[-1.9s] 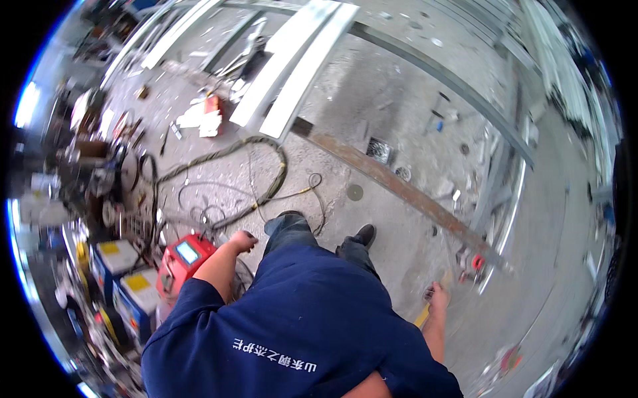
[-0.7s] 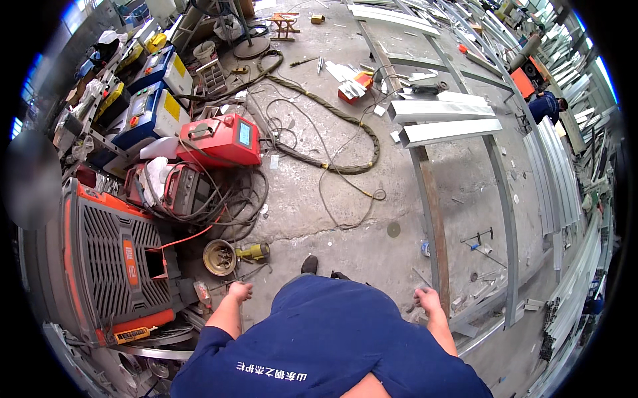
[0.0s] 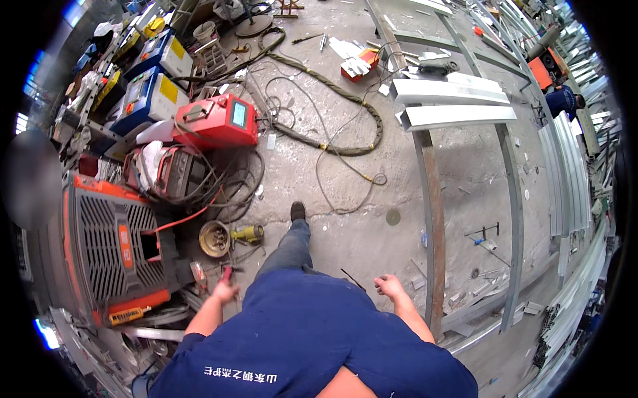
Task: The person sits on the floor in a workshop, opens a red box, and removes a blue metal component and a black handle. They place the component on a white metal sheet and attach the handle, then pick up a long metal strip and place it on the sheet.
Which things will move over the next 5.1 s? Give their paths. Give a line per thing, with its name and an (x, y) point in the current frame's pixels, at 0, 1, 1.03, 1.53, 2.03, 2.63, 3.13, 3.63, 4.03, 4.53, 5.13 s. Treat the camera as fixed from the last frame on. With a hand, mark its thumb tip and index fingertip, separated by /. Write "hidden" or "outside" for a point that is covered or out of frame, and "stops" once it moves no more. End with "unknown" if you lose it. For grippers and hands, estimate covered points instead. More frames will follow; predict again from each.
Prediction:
metal triangle square ruler: hidden outside outside outside outside outside (285, 3) outside outside outside outside
left hand: (239, 287)/(236, 290) (230, 145)/(226, 149) (231, 142)/(228, 146) (235, 68)/(233, 72) (257, 17)/(254, 22) (274, 3)/(269, 7) (283, 10)/(279, 13) outside outside outside outside
right hand: (376, 279)/(376, 281) (368, 127)/(372, 134) (370, 114)/(373, 121) (356, 63)/(360, 69) (353, 37)/(353, 39) (360, 2)/(359, 4) outside outside (329, 5)/(330, 9) outside/(346, 0) outside

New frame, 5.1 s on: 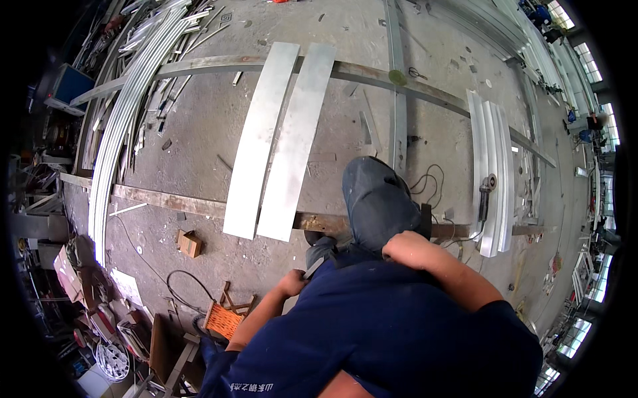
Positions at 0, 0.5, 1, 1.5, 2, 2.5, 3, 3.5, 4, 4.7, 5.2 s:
metal triangle square ruler: (313, 269) (316, 231) (344, 193) (370, 181) (338, 184) (338, 172) (336, 178) (339, 184) (339, 179) (368, 67) (368, 74)
silver rectangular metal tube: (296, 139) (296, 139) (296, 139) (296, 139) (296, 139) (296, 139) (296, 139) (285, 161) (296, 141) stops
left hand: (308, 282)/(304, 281) (324, 249)/(320, 255) (364, 207)/(361, 217) (385, 192)/(383, 204) (362, 177)/(353, 181) (351, 166)/(347, 171) (349, 164)/(345, 171) (351, 168)/(348, 175) (355, 168)/(353, 173) (448, 114)/(448, 116) (438, 88)/(440, 91)
right hand: (395, 260)/(392, 260) (385, 166)/(385, 169) (404, 128)/(406, 131) (422, 104)/(425, 107) (356, 110)/(351, 108) (347, 108)/(339, 106) (315, 111)/(282, 111) (331, 110)/(302, 116) (354, 136)/(339, 134) (379, 73)/(380, 78) (376, 80)/(378, 87)

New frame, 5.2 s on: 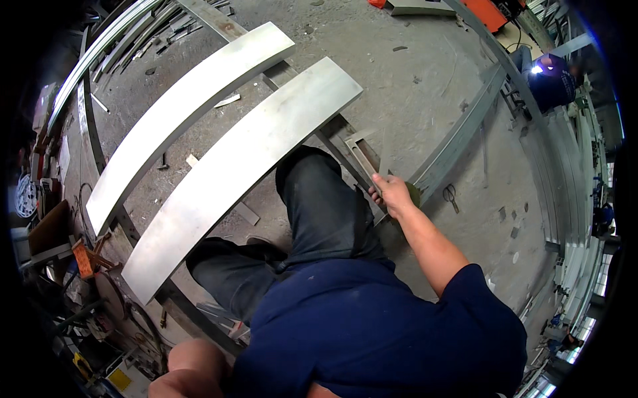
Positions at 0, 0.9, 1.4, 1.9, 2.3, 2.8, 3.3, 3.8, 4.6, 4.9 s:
silver rectangular metal tube: (237, 164) (232, 167) (233, 182) (204, 152) (215, 155) (218, 191) (197, 215) stops
silver rectangular metal tube: (174, 109) (174, 109) (174, 109) (174, 109) (174, 109) (174, 109) (177, 119) (171, 128) (181, 164) (197, 165)
right hand: (374, 173)/(371, 184) (348, 89)/(357, 81) (358, 80)/(366, 70) (327, 56)/(354, 47) (330, 77)/(353, 68) (336, 78)/(353, 57) (194, 116)/(172, 109) (190, 96)/(179, 97) (185, 135)/(189, 117) (224, 103)/(223, 82)

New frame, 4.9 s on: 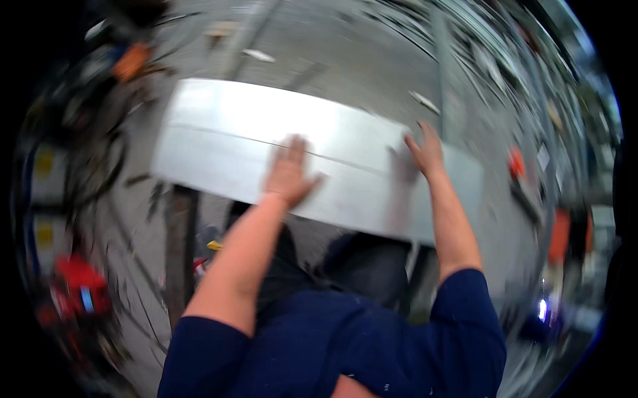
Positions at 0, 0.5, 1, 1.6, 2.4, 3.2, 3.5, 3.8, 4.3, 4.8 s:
silver rectangular metal tube: (314, 187) (338, 180) (331, 176) (270, 122) stops
silver rectangular metal tube: (324, 131) (302, 66) stops
left hand: (320, 174)/(303, 141) (306, 201)/(306, 158) (259, 190)/(272, 167) (308, 212)/(330, 170) (341, 222)/(363, 189) (202, 290)/(193, 289) (250, 321)/(249, 324) (251, 302)/(253, 302) (147, 287)/(149, 287) (179, 270)/(165, 265)
right hand: (408, 138)/(422, 123) (460, 218)/(460, 218) (447, 209)/(448, 206) (491, 288)/(508, 300) (382, 352)/(388, 356) (384, 203)/(397, 181) (323, 252)/(317, 242) (292, 186)/(288, 173) (178, 227)/(170, 211) (183, 244)/(185, 226)

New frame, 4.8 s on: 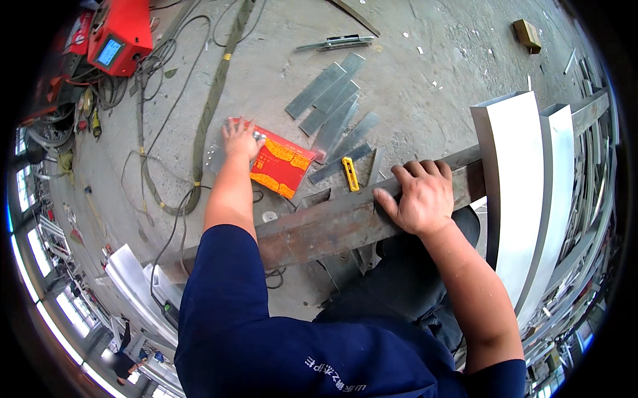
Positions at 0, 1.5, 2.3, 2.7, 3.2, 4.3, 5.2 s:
red and gold box: (278, 163) (263, 155) (288, 101) (294, 96) (310, 87) (197, 205) (384, 357)
left hand: (263, 141)/(250, 118) (225, 170)/(217, 158) (280, 116)/(281, 119) (275, 121)/(292, 126) (288, 101)/(305, 108) (177, 201)/(193, 147) (332, 396)/(352, 341)
right hand: (381, 192)/(400, 173) (385, 190)/(401, 168) (387, 192)/(401, 169) (385, 197)/(400, 172) (383, 194)/(400, 173) (398, 152)/(405, 143) (463, 345)/(450, 299)

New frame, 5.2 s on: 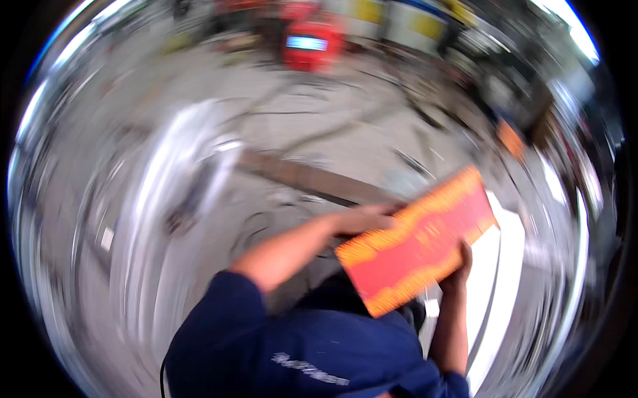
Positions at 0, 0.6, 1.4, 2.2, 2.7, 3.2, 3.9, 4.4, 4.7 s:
red and gold box: (419, 241) (454, 347) (457, 332) (485, 349) (455, 331) (455, 331) (456, 327) stops
small brown cardboard box: hidden hidden hidden (474, 338) (474, 338) (474, 338) (475, 342) (546, 288) (487, 244)
left hand: (398, 227)/(409, 213) (450, 310)/(463, 294) (464, 280)/(457, 283) (522, 273)/(534, 264) (490, 311)/(511, 301) (475, 319)/(495, 312) (462, 319)/(477, 325) (546, 268)/(544, 269) (492, 228)/(487, 232)
right hand: (464, 244)/(452, 228) (445, 375)/(441, 381) (417, 385)/(414, 372) outside (444, 375)/(446, 376) stops

